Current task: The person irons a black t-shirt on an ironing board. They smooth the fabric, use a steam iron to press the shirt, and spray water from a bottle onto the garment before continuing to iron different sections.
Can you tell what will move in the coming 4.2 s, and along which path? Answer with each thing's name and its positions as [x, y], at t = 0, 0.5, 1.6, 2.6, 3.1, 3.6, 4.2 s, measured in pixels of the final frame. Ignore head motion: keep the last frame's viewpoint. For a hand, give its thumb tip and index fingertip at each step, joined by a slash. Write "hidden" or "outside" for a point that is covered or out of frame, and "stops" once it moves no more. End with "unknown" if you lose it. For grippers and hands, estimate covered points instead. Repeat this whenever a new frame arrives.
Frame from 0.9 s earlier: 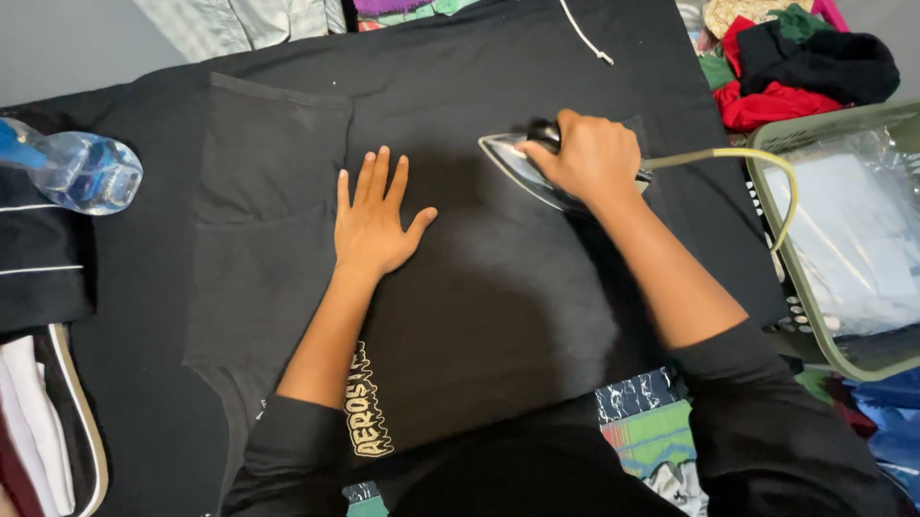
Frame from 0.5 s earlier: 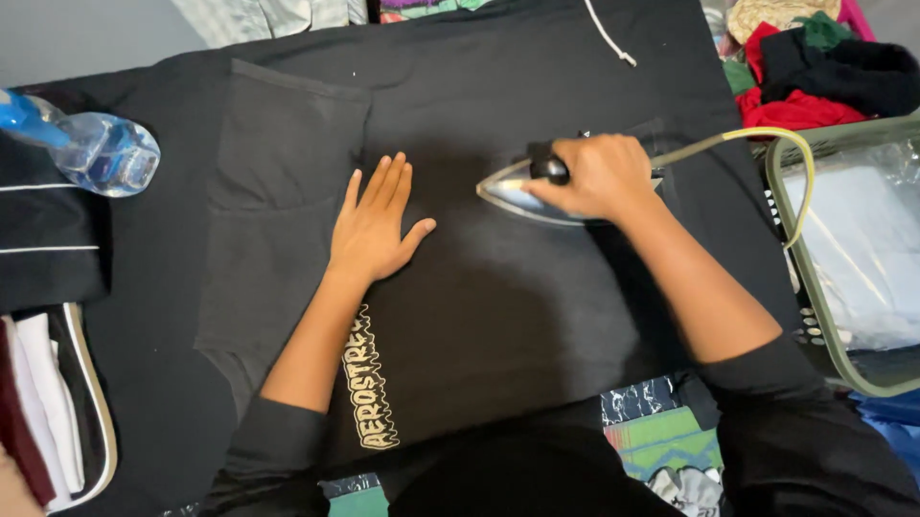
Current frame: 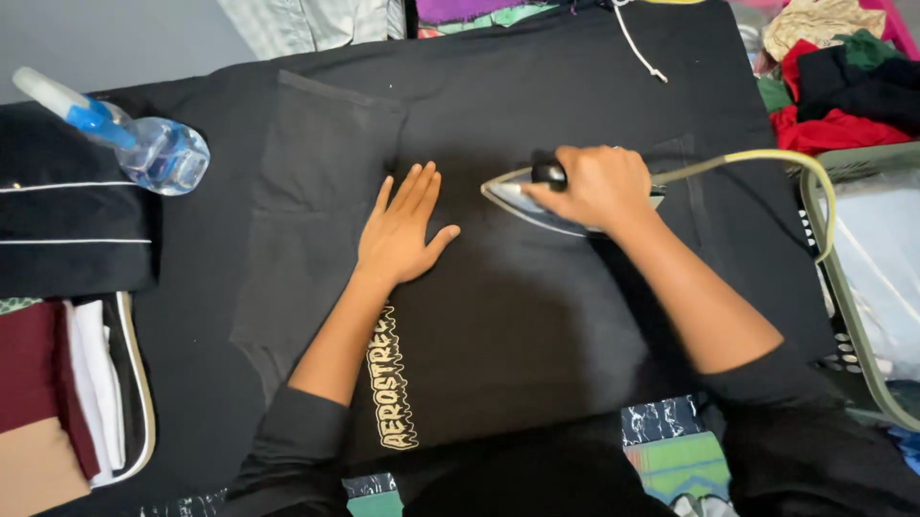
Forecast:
steam iron: [566, 197] [524, 191] [470, 228] [629, 261] [675, 294] [722, 310] [721, 293]
left hand: [457, 230]/[436, 178] [381, 220]/[359, 180] [353, 217]/[326, 179] [352, 324]/[314, 286] [345, 326]/[309, 290] [344, 337]/[287, 326] [336, 373]/[306, 383]
right hand: [532, 195]/[571, 184] [487, 187]/[526, 177] [433, 237]/[462, 212] [595, 269]/[623, 248] [634, 296]/[680, 283] [674, 313]/[732, 310] [677, 270]/[729, 272]

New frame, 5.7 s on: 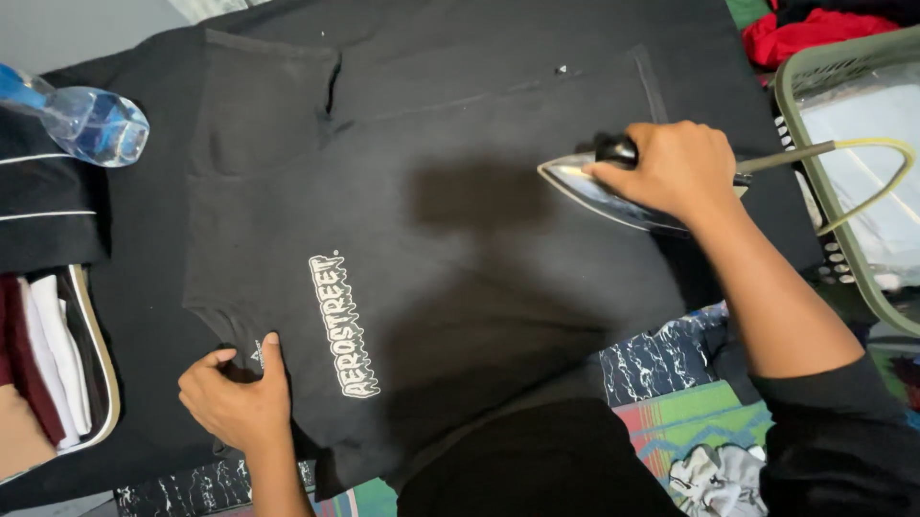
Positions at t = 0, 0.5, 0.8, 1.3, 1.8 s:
steam iron: [634, 185] [601, 216] [588, 256] [600, 243] [606, 217]
right hand: [591, 173]/[637, 166] [558, 206]/[612, 199] [545, 276]/[593, 259] [553, 243]/[617, 239] [563, 205]/[614, 193]

